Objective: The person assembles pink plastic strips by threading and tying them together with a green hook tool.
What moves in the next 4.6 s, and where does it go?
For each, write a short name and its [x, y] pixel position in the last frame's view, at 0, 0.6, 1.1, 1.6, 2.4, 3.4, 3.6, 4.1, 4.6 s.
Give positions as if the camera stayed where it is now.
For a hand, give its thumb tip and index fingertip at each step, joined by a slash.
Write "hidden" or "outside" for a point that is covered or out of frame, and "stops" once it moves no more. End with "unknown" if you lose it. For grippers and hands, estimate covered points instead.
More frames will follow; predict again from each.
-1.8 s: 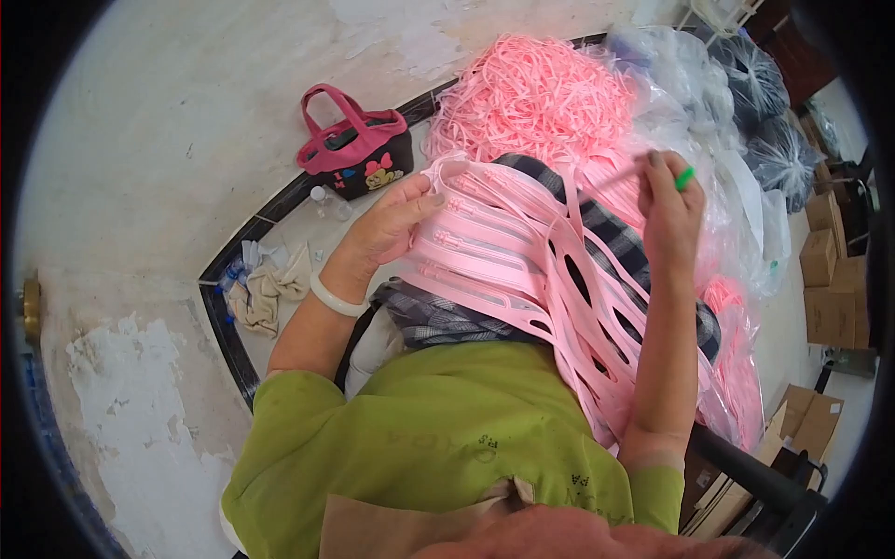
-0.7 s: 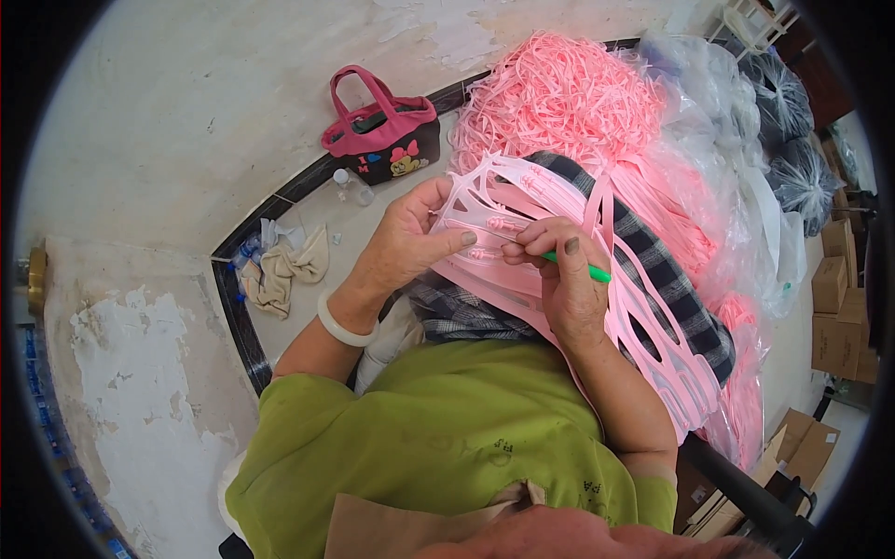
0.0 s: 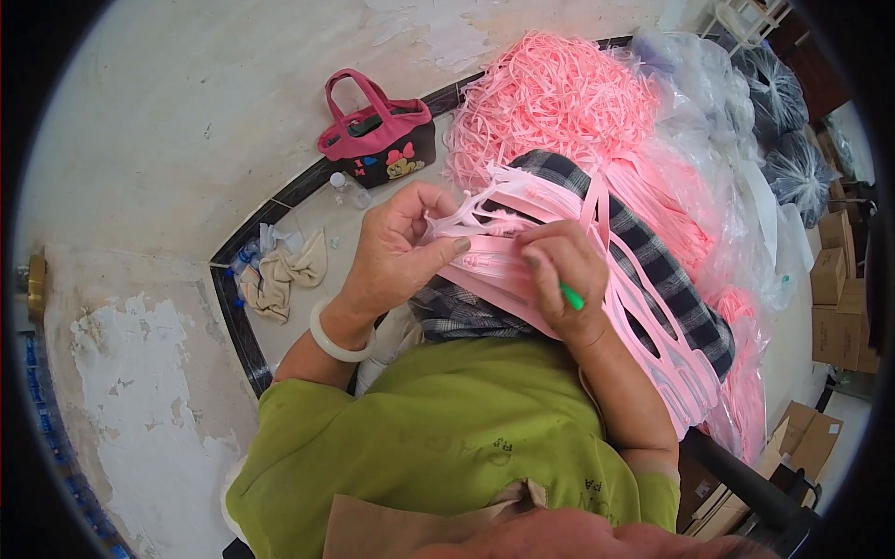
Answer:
green-handled hook tool: [568, 293] [587, 244] [593, 205] [594, 229] [688, 314] [687, 192] [685, 233] [601, 270] [593, 275]
sheet of joined pink plastic strips: [566, 273] [575, 287] [579, 288] [574, 289] [579, 279] [576, 274] [580, 275] [580, 287] [572, 288]
left hand: [461, 242]/[458, 215] [495, 245]/[506, 193] [510, 277]/[527, 216] [493, 216]/[506, 205] [468, 162]/[473, 166] [482, 205]/[495, 193] [492, 203]/[503, 190] [511, 227]/[522, 202] [510, 231]/[517, 202]
right hand: [532, 250]/[531, 250] [548, 229]/[550, 217] [549, 207]/[553, 203] [549, 230]/[561, 203] [643, 268]/[655, 270] [662, 165]/[652, 182] [702, 195]/[669, 216] [633, 252]/[582, 258] [616, 262]/[572, 265]

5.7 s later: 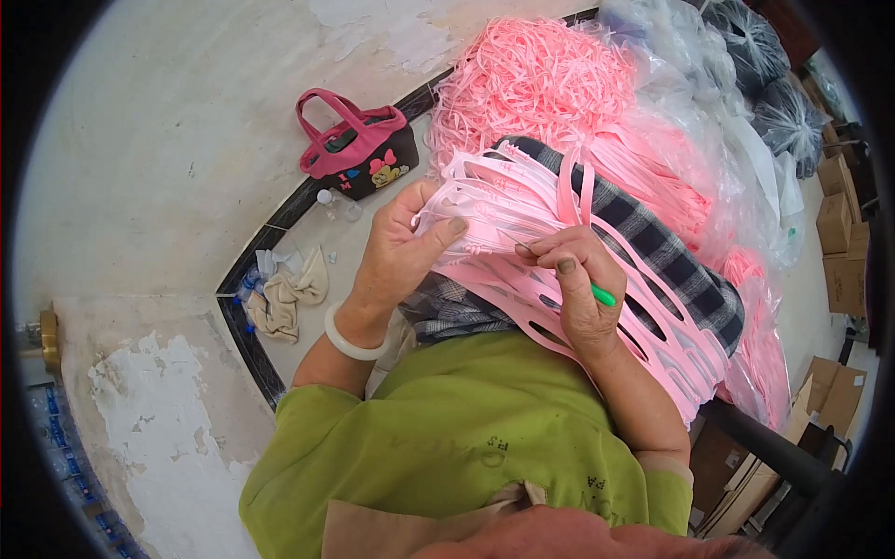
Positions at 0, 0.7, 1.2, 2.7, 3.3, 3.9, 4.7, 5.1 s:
green-handled hook tool: [594, 291] [603, 298] [590, 295] [579, 211] [624, 177] [713, 241] [651, 186] [562, 265]
sheet of joined pink plastic strips: [552, 277] [552, 278] [548, 284] [574, 277] [586, 267] [577, 273] [570, 266] [552, 281]
left hand: [464, 224]/[465, 206] [471, 230]/[477, 205] [478, 235]/[475, 228] [522, 242]/[521, 205] [523, 257]/[529, 171] [457, 161]/[483, 150] [432, 244]/[448, 229] [449, 267]/[466, 231]
right hand: [556, 257]/[542, 264] [568, 259]/[545, 269] [549, 257]/[538, 261] [546, 220]/[552, 224] [567, 186]/[574, 176] [668, 206]/[665, 208] [654, 140]/[628, 151] [579, 243]/[530, 272]

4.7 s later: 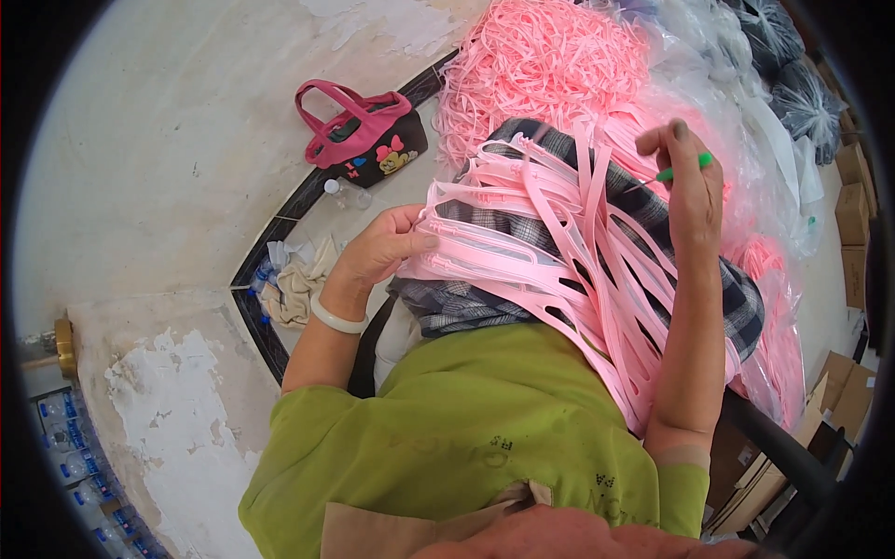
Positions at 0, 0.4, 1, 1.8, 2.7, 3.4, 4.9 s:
green-handled hook tool: [667, 175] [566, 263] [554, 273] [660, 230] [597, 240] [821, 259] [596, 309]
sheet of joined pink plastic strips: [580, 259] [557, 278] [548, 284] [614, 276] [610, 298] [612, 268] [561, 247]
left hand: [434, 236]/[452, 219] [450, 262]/[469, 222] [458, 266]/[464, 221] [488, 352]/[506, 329] [576, 262]/[576, 159] [453, 198]/[477, 172] [466, 246]/[460, 197]
right hand: [670, 124]/[642, 136] [584, 240]/[532, 269] [571, 245]/[527, 273] [632, 186]/[606, 199] [568, 231]/[584, 221] [802, 213]/[798, 215] [555, 286]/[529, 276]

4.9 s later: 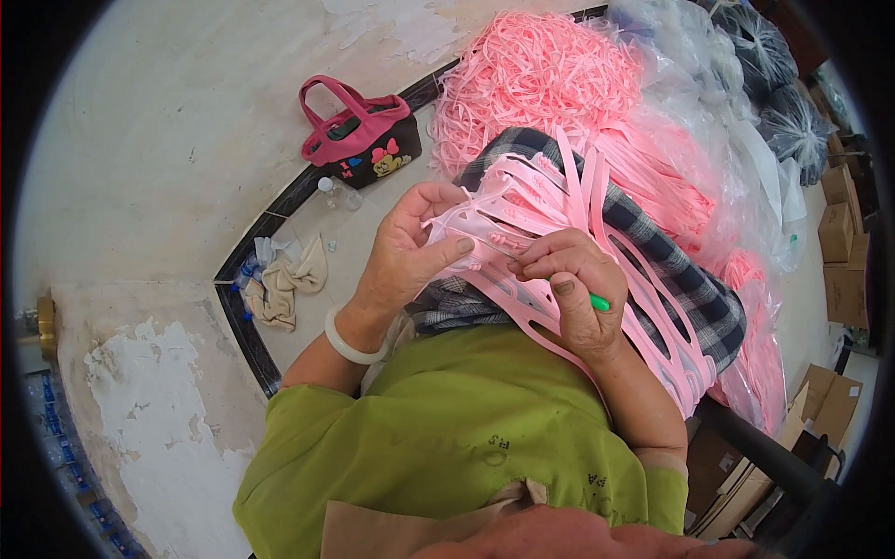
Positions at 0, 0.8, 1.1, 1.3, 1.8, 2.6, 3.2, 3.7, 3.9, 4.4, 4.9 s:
green-handled hook tool: [593, 300] [623, 263] [637, 262] [628, 267] [684, 224] [701, 292] [743, 207] [575, 281] [567, 292] [604, 315] [610, 312]
sheet of joined pink plastic strips: [559, 245] [570, 266] [586, 268] [583, 277] [604, 278] [591, 270] [590, 268] [569, 252] [569, 247] [594, 258] [597, 256]
left hand: [467, 242]/[463, 195] [513, 300]/[526, 214] [526, 320]/[548, 239] [521, 333]/[552, 298] [554, 307]/[565, 225] [470, 174]/[487, 143] [458, 203]/[475, 177] [445, 226]/[450, 213] [457, 236]/[465, 218] [509, 243]/[516, 209] [513, 248]/[513, 208]
right hand: [556, 277]/[528, 271] [593, 214]/[587, 217] [607, 212]/[605, 213] [600, 212]/[601, 213] [721, 182]/[684, 208] [671, 243]/[670, 251] [737, 171]/[708, 170] [549, 282]/[547, 281] [534, 299]/[538, 292] [568, 309]/[570, 300] [578, 298]/[581, 292]

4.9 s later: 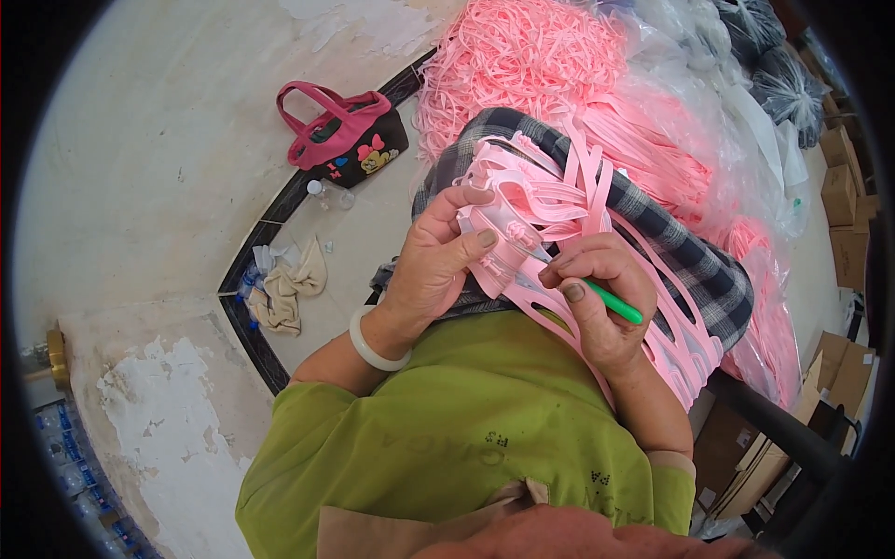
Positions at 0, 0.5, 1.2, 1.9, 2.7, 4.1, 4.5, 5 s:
green-handled hook tool: [598, 293] [579, 302] [666, 220] [565, 261] [776, 294] [566, 255] [563, 261] [589, 225]
sheet of joined pink plastic strips: [580, 235] [579, 236] [588, 257] [595, 233] [588, 250] [585, 228] [586, 228] [565, 259]
left hand: [491, 233]/[489, 192] [487, 246]/[479, 207] [519, 295]/[525, 218] [535, 267]/[532, 181] [420, 181]/[434, 165] [460, 224]/[448, 180] [487, 238]/[493, 223] [519, 278]/[514, 271]
right hand: [563, 281]/[565, 274] [547, 282]/[542, 275] [634, 192]/[624, 202] [528, 266]/[540, 248] [792, 264]/[785, 267] [537, 253]/[542, 247] [528, 258]/[532, 248] [558, 217]/[565, 217]

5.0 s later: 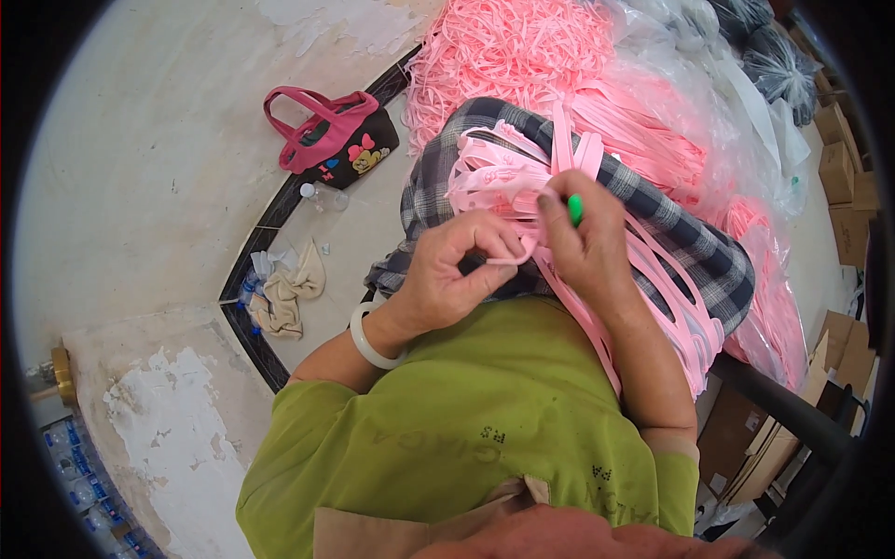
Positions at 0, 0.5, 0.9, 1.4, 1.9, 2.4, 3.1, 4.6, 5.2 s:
green-handled hook tool: [575, 208] [639, 172] [591, 166] [549, 230] [510, 288] [488, 328] [543, 237] [594, 279] [581, 293]
sheet of joined pink plastic strips: [552, 245] [584, 241] [576, 253] [575, 205] [572, 230] [567, 224] [570, 212] [580, 227] [580, 228]
left hand: [506, 267]/[500, 260] [409, 270]/[410, 258] [505, 272]/[511, 231] [496, 236]/[502, 231] [374, 160]/[382, 180] [316, 126]/[322, 133] [492, 274]/[486, 256] [506, 272]/[508, 267] [505, 273]/[508, 261]
right hand: [542, 203]/[550, 202] [596, 161]/[593, 175] [533, 171]/[534, 179] [517, 249]/[523, 227] [505, 293]/[518, 287] [501, 322]/[501, 314] [511, 255]/[513, 262] [553, 285]/[556, 277] [546, 284]/[547, 278]

